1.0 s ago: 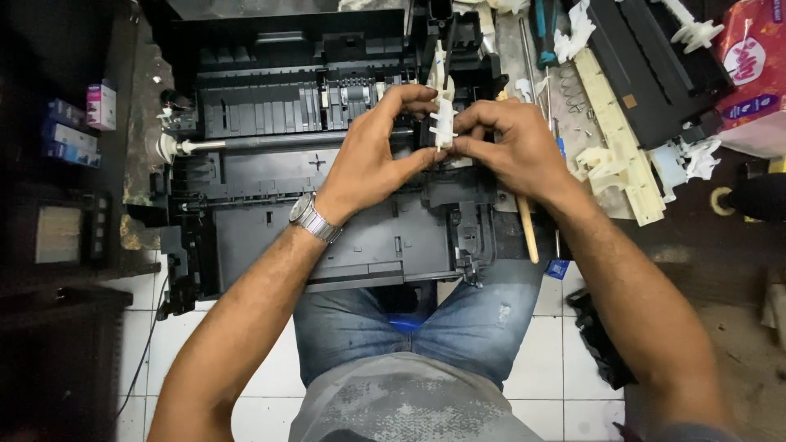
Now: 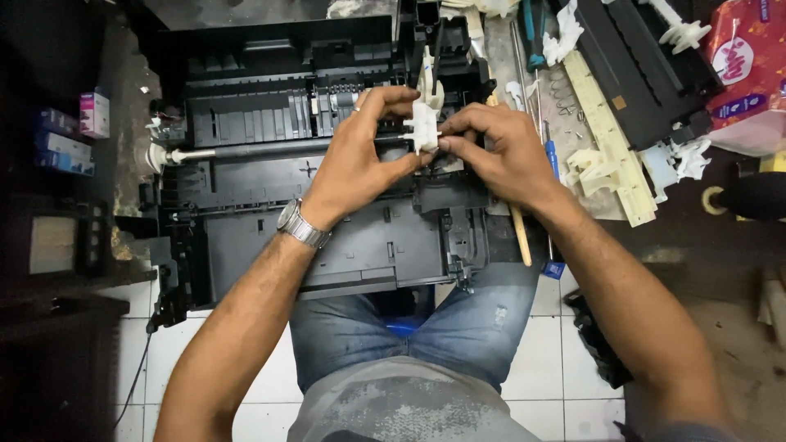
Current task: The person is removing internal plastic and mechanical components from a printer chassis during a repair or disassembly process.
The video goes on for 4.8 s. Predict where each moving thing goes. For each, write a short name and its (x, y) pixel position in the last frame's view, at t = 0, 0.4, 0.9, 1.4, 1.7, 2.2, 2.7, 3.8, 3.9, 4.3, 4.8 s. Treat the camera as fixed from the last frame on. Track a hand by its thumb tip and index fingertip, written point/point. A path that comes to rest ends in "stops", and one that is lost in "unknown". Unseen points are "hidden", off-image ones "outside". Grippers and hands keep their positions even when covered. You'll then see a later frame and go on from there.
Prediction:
small white plastic bracket with pegs: (424, 126) (429, 131) (431, 133) (424, 123) (415, 126) (411, 122) (417, 126) (431, 136) (429, 136) (433, 134) (444, 134)
left hand: (427, 162)/(418, 97) (430, 164)/(424, 102) (422, 166)/(419, 97) (419, 153)/(419, 90) (412, 162)/(415, 100) (412, 158)/(413, 105) (419, 163)/(417, 113) (422, 170)/(426, 123) (420, 170)/(428, 119) (425, 169)/(429, 121) (443, 165)/(440, 116)
right hand: (443, 138)/(441, 133) (445, 142)/(445, 140) (466, 142)/(463, 125) (430, 154)/(437, 145) (429, 149)/(430, 146) (426, 146)/(426, 141) (430, 144)/(433, 146) (468, 148)/(464, 136) (478, 145)/(478, 131) (472, 155)/(467, 146) (483, 148)/(481, 143)

